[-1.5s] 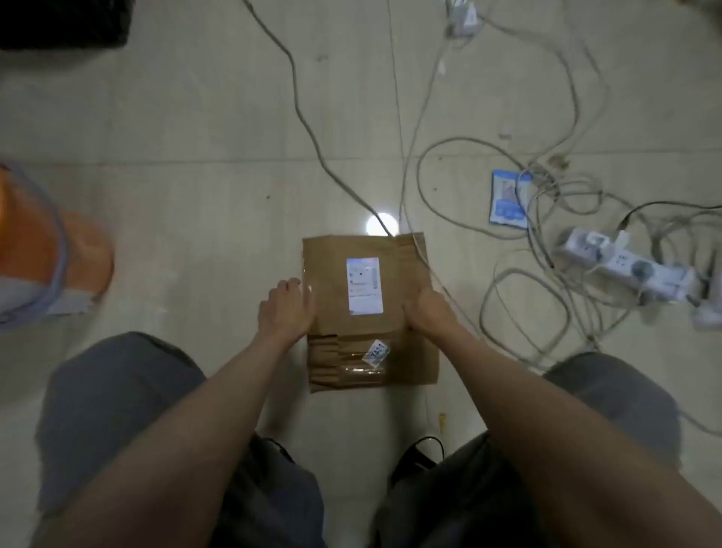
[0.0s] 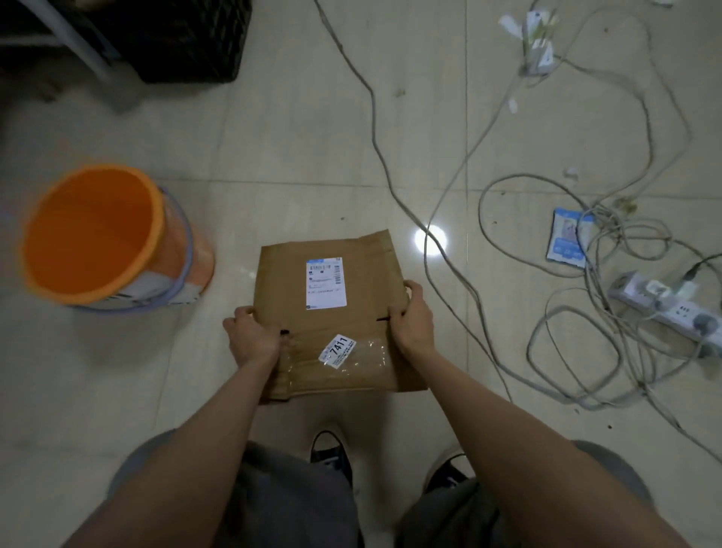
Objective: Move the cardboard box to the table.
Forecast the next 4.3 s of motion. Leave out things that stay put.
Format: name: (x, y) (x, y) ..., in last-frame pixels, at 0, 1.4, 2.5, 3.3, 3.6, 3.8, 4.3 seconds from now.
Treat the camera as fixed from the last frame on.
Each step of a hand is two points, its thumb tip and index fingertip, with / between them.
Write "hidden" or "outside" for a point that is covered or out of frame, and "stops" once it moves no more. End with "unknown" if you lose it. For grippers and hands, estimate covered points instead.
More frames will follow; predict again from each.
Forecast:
brown cardboard box with white labels: (336, 318) hidden hidden hidden outside outside outside

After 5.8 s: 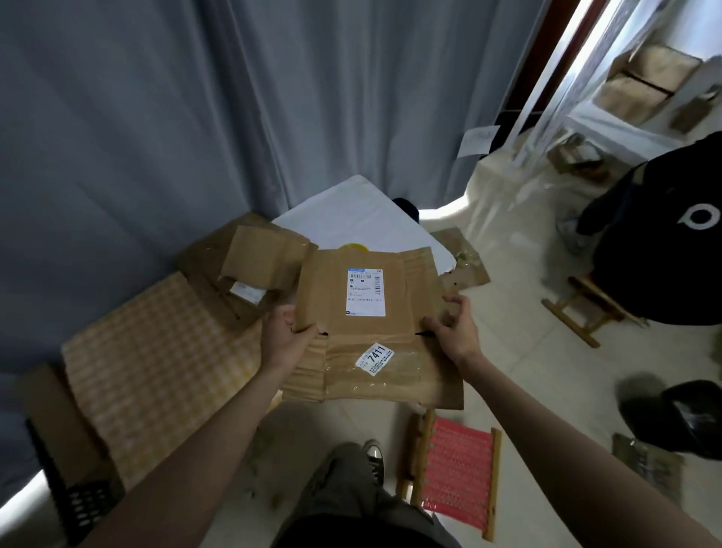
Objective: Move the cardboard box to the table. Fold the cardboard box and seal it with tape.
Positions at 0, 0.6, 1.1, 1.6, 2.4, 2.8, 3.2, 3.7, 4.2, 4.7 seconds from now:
brown cardboard box with white labels: (371, 327) (372, 259) (360, 245) (368, 284) (325, 319) (322, 312) (327, 315) (332, 321) stops
left hand: (324, 327)/(299, 310) (335, 263)/(315, 256) (327, 258)/(303, 256) (343, 306)/(315, 311) (304, 343)/(285, 341) (301, 335)/(282, 335) (306, 334)/(281, 334) (329, 319)/(317, 312) (365, 286)/(340, 289) (344, 293)/(343, 301)
right hand: (421, 318)/(443, 300) (411, 248)/(426, 234) (395, 227)/(400, 211) (393, 259)/(388, 238) (355, 301)/(354, 283) (347, 296)/(348, 274) (353, 299)/(352, 273) (362, 291)/(355, 281) (366, 292)/(355, 287) (353, 302)/(354, 299)

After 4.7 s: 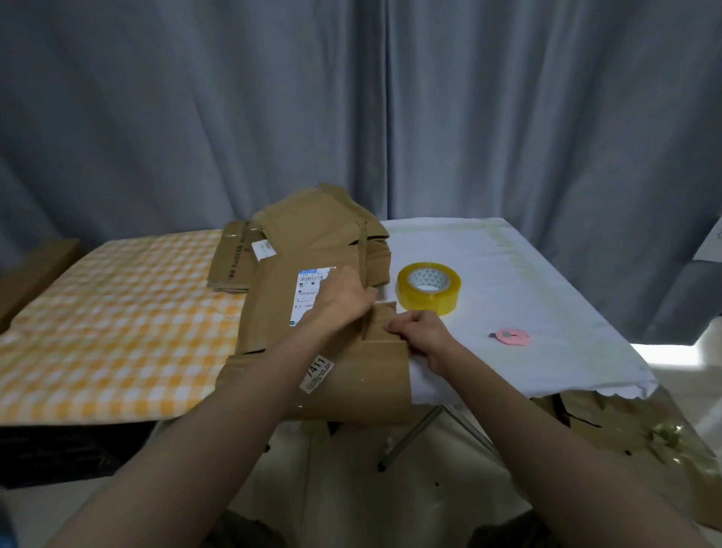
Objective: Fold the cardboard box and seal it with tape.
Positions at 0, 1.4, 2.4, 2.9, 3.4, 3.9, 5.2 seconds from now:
brown cardboard box with white labels: (318, 332) (376, 270) (377, 269) (380, 272) (377, 279) stops
left hand: (370, 290)/(358, 299) (297, 226)/(292, 226) (311, 213)/(288, 227) (321, 180)/(337, 163) (328, 188)/(342, 203) (321, 186)/(344, 203) (366, 236)/(349, 205)
right hand: (384, 326)/(389, 328) (450, 226)/(453, 225) (424, 210)/(428, 204) (411, 218)/(428, 208) (411, 214)/(423, 215) (417, 249)/(422, 218) (383, 232)/(387, 210)

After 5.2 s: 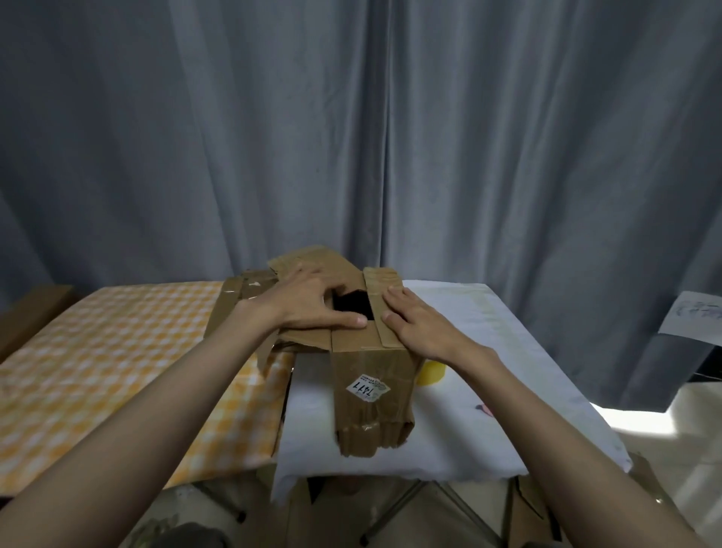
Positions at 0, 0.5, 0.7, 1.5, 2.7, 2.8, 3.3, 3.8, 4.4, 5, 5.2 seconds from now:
brown cardboard box with white labels: (372, 356) (375, 358) (376, 358) (376, 371) (342, 386) (335, 385) (334, 372) (359, 362) (385, 363) (386, 382) (390, 384)
left hand: (367, 318)/(351, 282) (363, 287)/(369, 286) (373, 304)/(355, 276) (369, 317)/(366, 300) (397, 344)/(346, 315) (387, 343)/(344, 309) (341, 370)/(316, 296) (288, 295)/(273, 295) (339, 289)/(315, 276) (337, 332)/(326, 315) (341, 337)/(335, 300)
right hand: (382, 310)/(384, 287) (384, 309)/(386, 287) (391, 309)/(399, 285) (395, 333)/(395, 303) (408, 347)/(390, 323) (411, 321)/(399, 310) (374, 308)/(371, 295) (395, 294)/(402, 285) (430, 297)/(433, 301) (428, 328)/(439, 324) (428, 332)/(441, 323)

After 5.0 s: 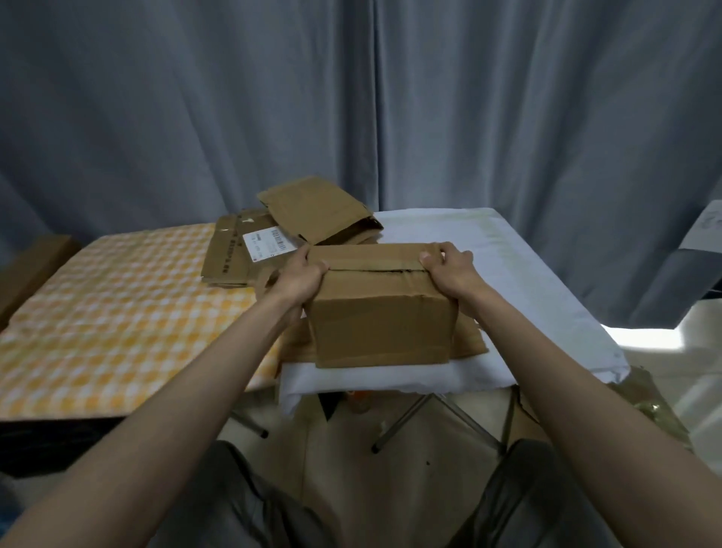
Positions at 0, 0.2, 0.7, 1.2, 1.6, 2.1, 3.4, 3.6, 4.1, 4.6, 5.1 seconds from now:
yellowish roll of packing tape: (413, 305) (413, 305) (413, 305) (477, 213) (442, 104) (359, 155) (392, 145) (391, 163) (374, 172) (368, 162) (378, 184)
left hand: (326, 257)/(315, 242) (331, 262)/(323, 225) (375, 268)/(365, 241) (374, 269)/(365, 241) (376, 261)/(364, 236) (380, 224)/(378, 185) (399, 204)/(393, 177) (379, 192)/(385, 184) (373, 212)/(364, 195) (388, 222)/(383, 183) (370, 244)/(367, 208)
right hand: (423, 250)/(436, 246) (423, 253)/(438, 245) (472, 284)/(463, 274) (465, 266)/(473, 248) (445, 239)/(449, 214) (418, 258)/(422, 231) (422, 250)/(429, 231) (422, 263)/(425, 237) (419, 266)/(416, 242) (404, 271)/(429, 250) (405, 283)/(428, 218)

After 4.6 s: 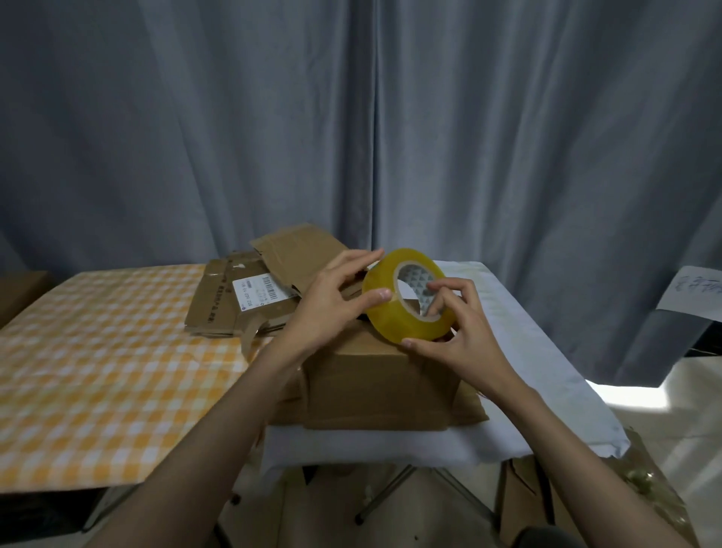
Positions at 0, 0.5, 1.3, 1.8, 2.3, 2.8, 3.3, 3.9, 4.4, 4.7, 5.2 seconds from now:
yellowish roll of packing tape: (408, 296) (403, 307) (404, 314) (410, 301) (408, 307) (412, 307) stops
left hand: (390, 290)/(386, 249) (370, 309)/(368, 271) (385, 359)/(371, 276) (410, 330)/(382, 261) (410, 333)/(376, 270) (411, 334)/(384, 273) (428, 331)/(395, 258) (430, 335)/(392, 268) stops
right hand: (404, 338)/(429, 317) (405, 351)/(428, 284) (441, 339)/(444, 293) (408, 348)/(413, 315) (416, 352)/(418, 318) (418, 352)/(422, 321) (409, 342)/(412, 307) (412, 349)/(413, 318) stops

